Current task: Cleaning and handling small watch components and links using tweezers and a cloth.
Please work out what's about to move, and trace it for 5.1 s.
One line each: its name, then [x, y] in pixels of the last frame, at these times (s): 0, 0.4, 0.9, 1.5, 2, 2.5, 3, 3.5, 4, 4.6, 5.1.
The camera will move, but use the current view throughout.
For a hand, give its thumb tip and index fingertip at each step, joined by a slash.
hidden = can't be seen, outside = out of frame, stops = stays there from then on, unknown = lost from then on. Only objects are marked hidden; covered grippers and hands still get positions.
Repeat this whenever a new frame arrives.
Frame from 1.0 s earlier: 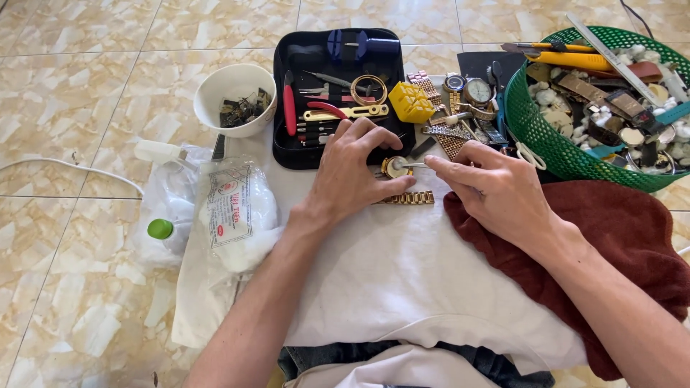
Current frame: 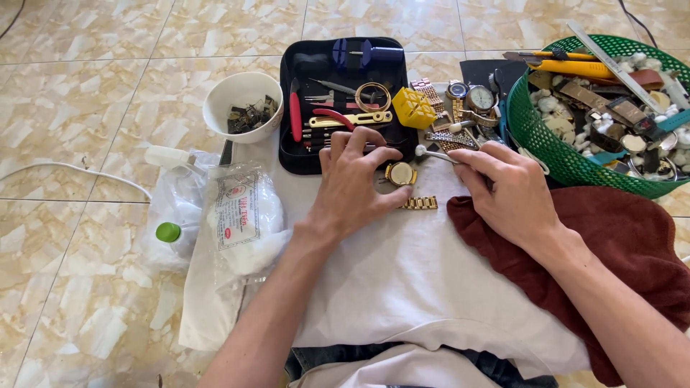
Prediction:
gold watch case: [401, 174] [392, 171] [362, 125] [364, 115] [363, 119] [333, 108] [333, 109] [329, 113] [327, 114] [321, 114] [330, 119]
metal tweezers with cotton tip: [442, 156] [441, 154] [419, 170] [384, 197] [404, 166] [395, 158] [394, 152] [380, 155] [372, 156] [349, 161] [387, 152]
gold link watch bracelet: [412, 203] [412, 203] [412, 203] [397, 204] [395, 200] [351, 212] stops
left hand: [407, 192]/[397, 160] [396, 182]/[395, 156] [374, 131]/[364, 114] [375, 119]/[362, 105] [374, 124]/[359, 111] [343, 110]/[329, 99] [344, 112]/[329, 101] [337, 112]/[325, 105] [333, 111]/[322, 107] [329, 112]/[319, 107] [331, 120]/[349, 102]
right hand: [458, 166]/[450, 159] [457, 167]/[449, 156] [441, 171]/[432, 169] [403, 191]/[394, 193] [417, 178]/[413, 180] [404, 174]/[393, 180] [405, 165]/[395, 169] [393, 170]/[383, 172] [383, 176]/[372, 180] [359, 175]/[346, 179] [394, 162]/[376, 167]

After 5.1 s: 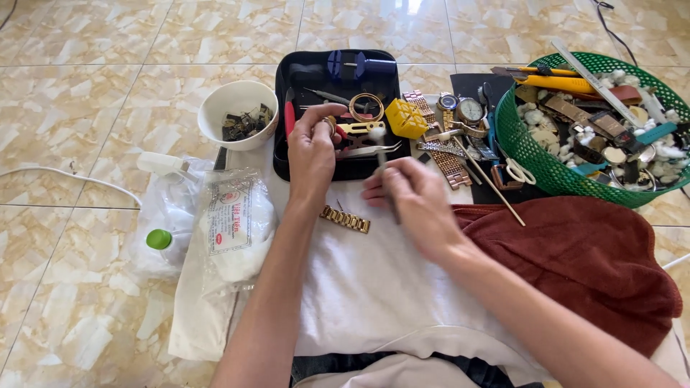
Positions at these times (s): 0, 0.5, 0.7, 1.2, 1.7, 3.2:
gold watch case: [328, 126] [365, 141] [381, 147] [393, 154] [404, 160] [400, 175]
metal tweezers with cotton tip: [383, 160] [452, 147] [462, 137] [449, 144] [442, 152] [426, 180]
yellow plastic holder block: [406, 119] [403, 120] [428, 157] [405, 187] stops
left hand: [329, 127]/[346, 110] [414, 136]/[391, 103] [431, 175]/[414, 138] [404, 213]/[391, 173] [417, 169]/[417, 144] [418, 193]/[402, 167]
right hand: [389, 168]/[372, 174] [460, 156]/[454, 157] [476, 149]/[467, 149] [464, 154]/[454, 154] [458, 162]/[449, 160] [433, 180]/[429, 183]

